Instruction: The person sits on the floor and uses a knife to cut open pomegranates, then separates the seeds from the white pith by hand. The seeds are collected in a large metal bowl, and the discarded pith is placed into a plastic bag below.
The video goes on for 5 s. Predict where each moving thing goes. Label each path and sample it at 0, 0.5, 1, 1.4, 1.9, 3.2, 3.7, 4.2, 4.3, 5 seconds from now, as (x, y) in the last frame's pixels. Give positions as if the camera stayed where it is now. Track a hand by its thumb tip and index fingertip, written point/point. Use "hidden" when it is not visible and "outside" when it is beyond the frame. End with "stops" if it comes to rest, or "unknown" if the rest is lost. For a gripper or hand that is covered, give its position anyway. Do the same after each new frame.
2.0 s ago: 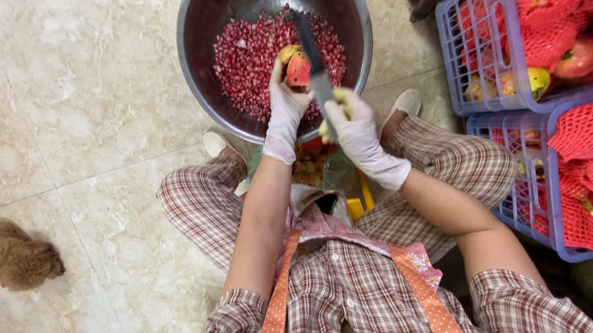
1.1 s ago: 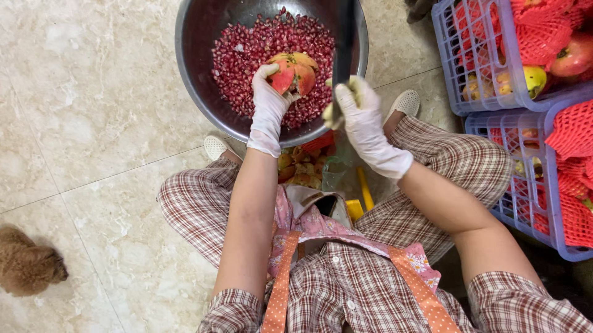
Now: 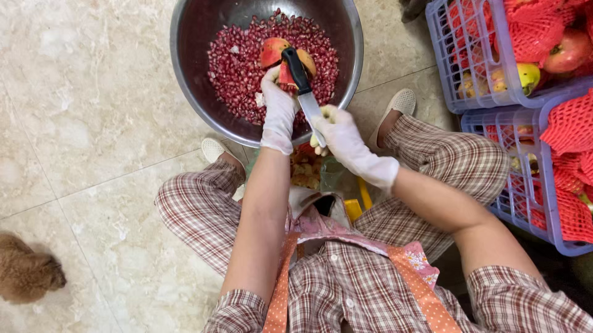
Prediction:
black-handled knife: (304, 93) (302, 93) (325, 68) (308, 89) (307, 91) (305, 75) (304, 89) (300, 94) (306, 83) (305, 84)
left hand: (278, 62)/(287, 58) (280, 64)/(291, 62) (279, 70)/(287, 65) (279, 71)/(286, 67) (285, 63)/(289, 57) (266, 67)/(280, 58) (270, 64)/(283, 53) (272, 62)/(291, 56) (271, 66)/(284, 54) (277, 71)/(285, 64)
right hand: (313, 115)/(310, 120) (309, 119)/(307, 128) (321, 104)/(318, 108) (317, 111)/(311, 112) (313, 109)/(308, 117) (317, 114)/(315, 115) (314, 111)/(312, 117) (308, 120)/(307, 128) (319, 109)/(315, 113) (313, 113)/(311, 123)

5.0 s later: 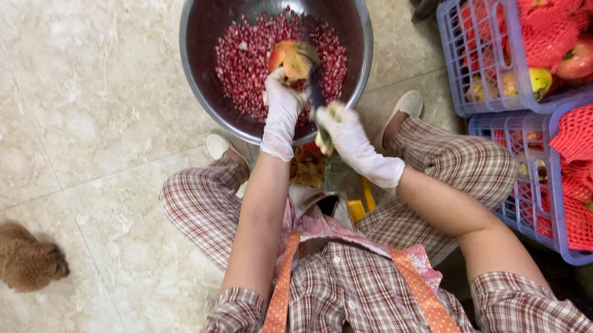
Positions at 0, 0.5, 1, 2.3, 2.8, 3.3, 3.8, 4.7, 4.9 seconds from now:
black-handled knife: (313, 81) (339, 50) (321, 77) (314, 89) (313, 94) (330, 82) (348, 49) (362, 107) (350, 106)
split pomegranate: (293, 61) (299, 59) (292, 62) (294, 55) (293, 59) (306, 75) (293, 58) (278, 63) (279, 61)
left hand: (284, 68)/(292, 61) (292, 63)/(293, 60) (288, 63)/(295, 56) (288, 69)/(299, 60) (295, 67)/(301, 59) (291, 83)/(299, 41) (288, 64)/(262, 20) (271, 67)/(289, 63) (268, 67)/(293, 64)
right hand: (320, 110)/(317, 120) (339, 87)/(333, 92) (334, 96)/(330, 102) (325, 112)/(319, 118) (320, 118)/(312, 128) (339, 98)/(334, 107) (349, 93)/(338, 93) (306, 101)/(316, 97) (296, 103)/(306, 98)

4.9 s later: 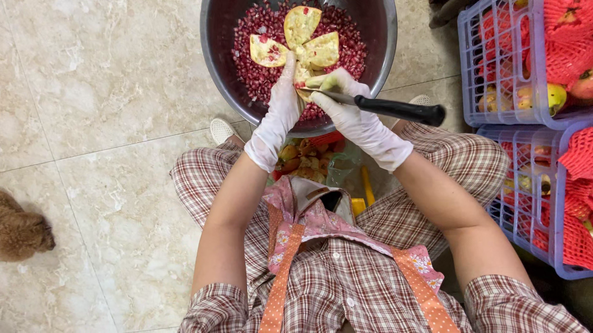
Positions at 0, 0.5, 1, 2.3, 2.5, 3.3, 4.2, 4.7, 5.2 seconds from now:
black-handled knife: (369, 103) (371, 97) (359, 105) (353, 110) (372, 96) (355, 123) (411, 79) (406, 70) (407, 61)
split pomegranate: (297, 51) (291, 52) (290, 56) (288, 56) (288, 56) (304, 64) (303, 67) (313, 75) (311, 78)
left hand: (286, 56)/(311, 56) (284, 56)/(301, 51) (280, 60)/(304, 54) (280, 59)/(302, 52) (277, 61)/(299, 54) (287, 64)/(313, 64) (298, 69)/(309, 76) (304, 80)/(304, 60) (297, 77)/(302, 63)
right hand: (314, 94)/(325, 90) (331, 77)/(336, 75) (327, 82)/(333, 80) (316, 92)/(319, 82) (339, 72)/(349, 72) (311, 105)/(320, 100) (360, 53)/(366, 56) (354, 54)/(358, 55) (359, 49)/(364, 49)

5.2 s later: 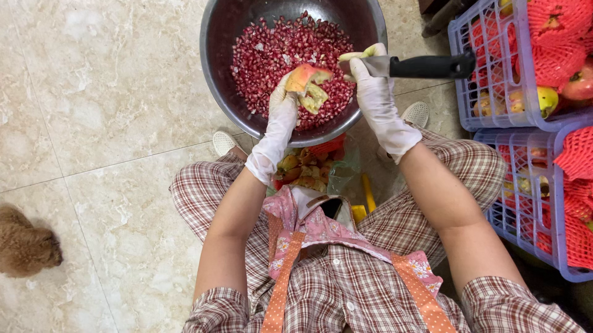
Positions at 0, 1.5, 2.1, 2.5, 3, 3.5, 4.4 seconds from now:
black-handled knife: (400, 67) (368, 86) (383, 97) (403, 74) (381, 91) (377, 93) (375, 100)
split pomegranate: (309, 85) (303, 77) (320, 102) (322, 102) (317, 101) (313, 107) (313, 101)
left hand: (295, 84)/(300, 71) (292, 76)/(291, 64) (305, 78)/(320, 79) (307, 84)/(322, 87) (314, 85)/(317, 92) (311, 84)/(320, 81) (308, 83)/(309, 76)
right hand: (354, 56)/(358, 56) (327, 93)/(333, 90) (332, 83)/(338, 80) (351, 68)/(354, 70) (331, 81)/(339, 81) (330, 93)/(337, 90) (328, 89)/(334, 87)

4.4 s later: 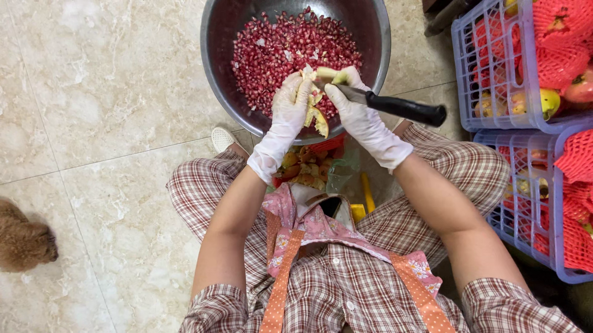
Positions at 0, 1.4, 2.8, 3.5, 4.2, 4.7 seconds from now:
black-handled knife: (375, 100) (371, 98) (388, 88) (365, 121) (396, 79) (396, 87)
split pomegranate: (313, 100) (307, 91) (306, 98) (305, 114) (316, 142) hidden
left hand: (308, 82)/(309, 74) (303, 79)/(302, 71) (299, 85)/(304, 73) (299, 100)/(303, 88) (305, 127)/(315, 123) (305, 148)/(311, 150)
right hand: (328, 88)/(334, 86) (331, 87)/(330, 82) (344, 71)/(352, 74) (324, 101)/(330, 95) (352, 72)/(353, 68) (355, 70)/(352, 55)

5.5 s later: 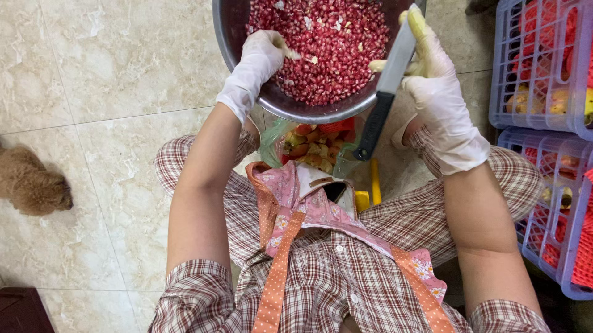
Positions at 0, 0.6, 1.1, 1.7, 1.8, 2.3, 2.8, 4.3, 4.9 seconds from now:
black-handled knife: (386, 88) (415, 86) (410, 93) (407, 97) (405, 98) (406, 99) (404, 99) (404, 99) (411, 95)
white pith pieces: (287, 52) (279, 10) (285, 10) (300, 24) (301, 21) (309, 18) (310, 41) hidden hidden
left hand: (289, 56)/(283, 54) (276, 0)/(276, 5) (285, 1)/(287, 2) (302, 19)/(302, 14) (305, 19)/(310, 13) (311, 15)/(309, 16) (311, 32)/(310, 31) (285, 78)/(285, 73) (320, 104)/(316, 104)
right hand: (389, 80)/(412, 12) (418, 52)/(429, 15) (410, 56)/(417, 21) (408, 60)/(412, 25) (406, 62)/(411, 27) (407, 62)/(411, 26) (398, 65)/(403, 27) (401, 61)/(401, 25) (411, 57)/(409, 20)

